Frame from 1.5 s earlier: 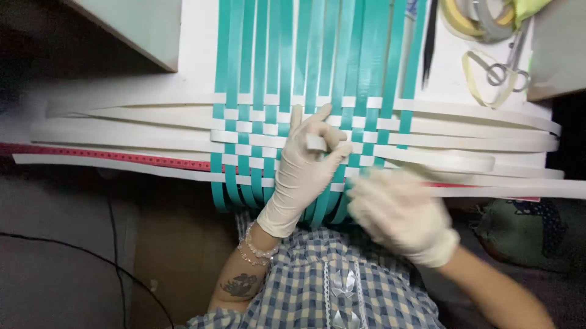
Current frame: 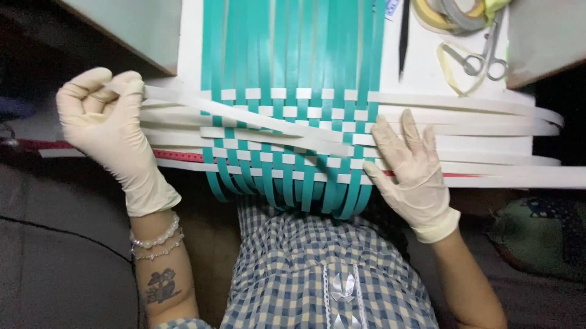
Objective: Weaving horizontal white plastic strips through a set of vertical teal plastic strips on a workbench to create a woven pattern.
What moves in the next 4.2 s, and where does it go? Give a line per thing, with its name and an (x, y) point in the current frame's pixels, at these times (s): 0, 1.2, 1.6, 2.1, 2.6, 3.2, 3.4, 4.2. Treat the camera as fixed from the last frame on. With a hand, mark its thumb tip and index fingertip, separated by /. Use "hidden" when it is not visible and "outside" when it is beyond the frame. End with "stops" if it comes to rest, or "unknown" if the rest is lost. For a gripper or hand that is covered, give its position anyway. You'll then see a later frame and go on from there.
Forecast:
teal and white woven strip mat: (291, 135) (285, 127) (282, 122) (291, 145) (290, 168) (293, 163) stops
long white plastic strip: (247, 116) (248, 107) (208, 167) stops
left hand: (132, 78)/(102, 78) (233, 178)/(224, 91) (214, 143)/(163, 102) (301, 201)/(282, 99) (296, 211)/(278, 124) (334, 162)/(308, 112) (345, 162)/(305, 125) (349, 161)/(307, 126)
right hand: (365, 168)/(374, 126) (361, 180)/(362, 116) (337, 184)/(361, 97) (314, 207)/(323, 112) (338, 173)/(307, 110) (268, 87)/(268, 16) stops

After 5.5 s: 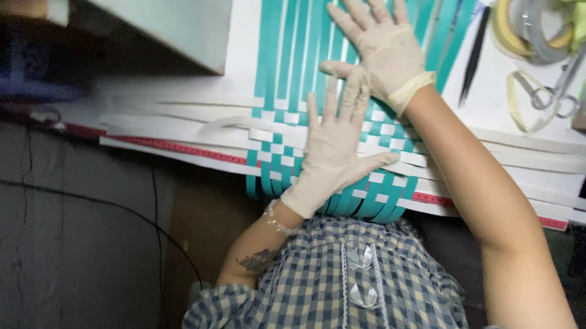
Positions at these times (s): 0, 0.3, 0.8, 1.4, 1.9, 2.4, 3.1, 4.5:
teal and white woven strip mat: (334, 146) (330, 149) (334, 146) (340, 144) (340, 144) (334, 143) (317, 125) (326, 125)
left hand: (402, 157)/(366, 80) (392, 164)/(360, 93) (391, 161)/(362, 98) (425, 162)/(424, 94) (434, 114)/(445, 75) (429, 103)/(457, 71) (385, 81)/(404, 50) (236, 146)/(238, 129)
right hand: (321, 69)/(330, 3) (316, 69)/(322, 3) (318, 66)/(327, 0) (346, 34)/outside (430, 151)/(450, 106) (393, 182)/(431, 121) (374, 181)/(388, 115) (560, 196)/(537, 162)

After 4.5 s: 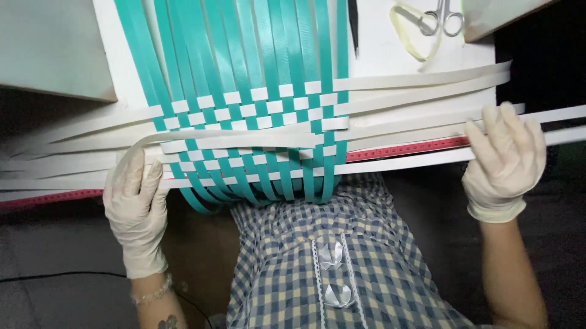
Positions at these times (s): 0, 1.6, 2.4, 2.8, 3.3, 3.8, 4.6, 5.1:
teal and white woven strip mat: (255, 135) (258, 134) (253, 121) (250, 130) (242, 133) (248, 143) (251, 141) (253, 139)
left hand: (163, 181)/(159, 161) (176, 182)/(149, 161) (167, 178)/(159, 153) (176, 194)/(158, 168) (251, 184)/(218, 145) (256, 197)/(222, 105) (252, 184)/(224, 108) (259, 194)/(231, 106)
right hand: (497, 154)/(471, 125) (356, 192)/(356, 178) (351, 141)/(348, 133) (343, 156)/(347, 146) (288, 184)/(277, 114) (295, 194)/(284, 125) (298, 190)/(280, 117) (293, 190)/(281, 111)

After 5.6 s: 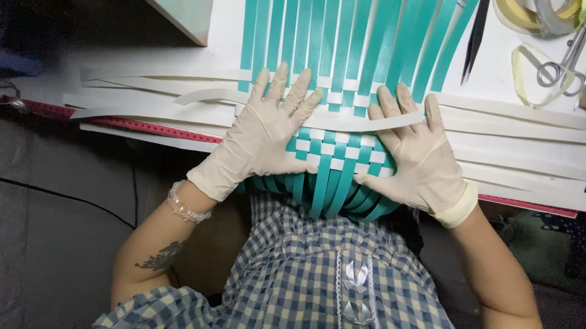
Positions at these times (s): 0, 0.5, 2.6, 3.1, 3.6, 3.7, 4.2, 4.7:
teal and white woven strip mat: (330, 124) (320, 119) (328, 89) (321, 84) (330, 79) (332, 78) (351, 79) (346, 71)
left hand: (317, 173)/(321, 90) (265, 175)/(262, 102) (217, 127)/(270, 119) (246, 141)/(299, 161) (175, 185)/(205, 188) (197, 188)/(192, 176) (230, 171)/(230, 161) (266, 156)/(261, 164)
right hand: (354, 182)/(370, 104) (358, 174)/(370, 105) (367, 117)/(380, 78) (362, 116)/(359, 73) unknown

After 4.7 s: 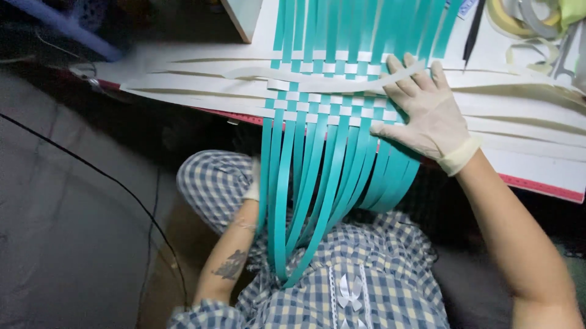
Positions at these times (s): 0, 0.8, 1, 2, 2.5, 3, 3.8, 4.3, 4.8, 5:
teal and white woven strip mat: (337, 88) (334, 95) (341, 104) (335, 94) (342, 108) stops
left hand: (260, 168)/(255, 176) (250, 190)/(248, 198) (253, 177)/(251, 185) (249, 122)/(251, 106) (354, 100)/(326, 48) (358, 90)/(322, 64) (361, 117)/(366, 47) (361, 113)/(372, 52) stops
right hand: (370, 131)/(375, 72) (368, 132)/(375, 81) (369, 139)/(378, 83) (374, 119)/(389, 70) (388, 79)/(393, 73) (381, 27)/(404, 5) (375, 102)/(393, 60) (394, 89)/(413, 57) (411, 115)/(456, 65) (408, 116)/(449, 78)

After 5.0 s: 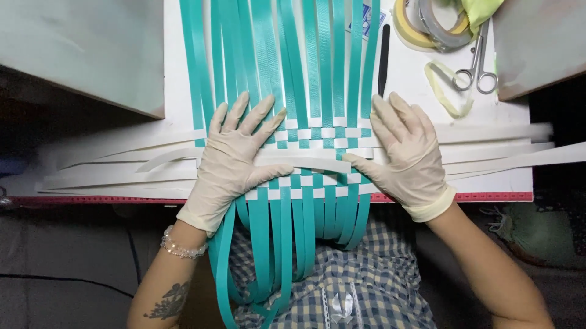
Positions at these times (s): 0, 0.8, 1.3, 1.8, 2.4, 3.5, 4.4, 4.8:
long white plastic strip: (275, 158) (275, 158) (275, 158) (275, 158) (285, 159) (275, 156) (262, 156) (262, 156)
left hand: (292, 173)/(284, 111) (306, 274)/(296, 198) (290, 239)/(273, 209) (305, 223)/(276, 160) (316, 206)/(292, 137) (258, 185)/(222, 131) (336, 231)/(341, 190) (372, 213)/(371, 117)
right hand: (344, 159)/(372, 115) (342, 166)/(377, 95) (347, 165)/(375, 93) (346, 164)/(378, 95) (332, 148)/(360, 156) (373, 149)/(374, 142) (372, 177)/(377, 134) (377, 175)/(377, 136)

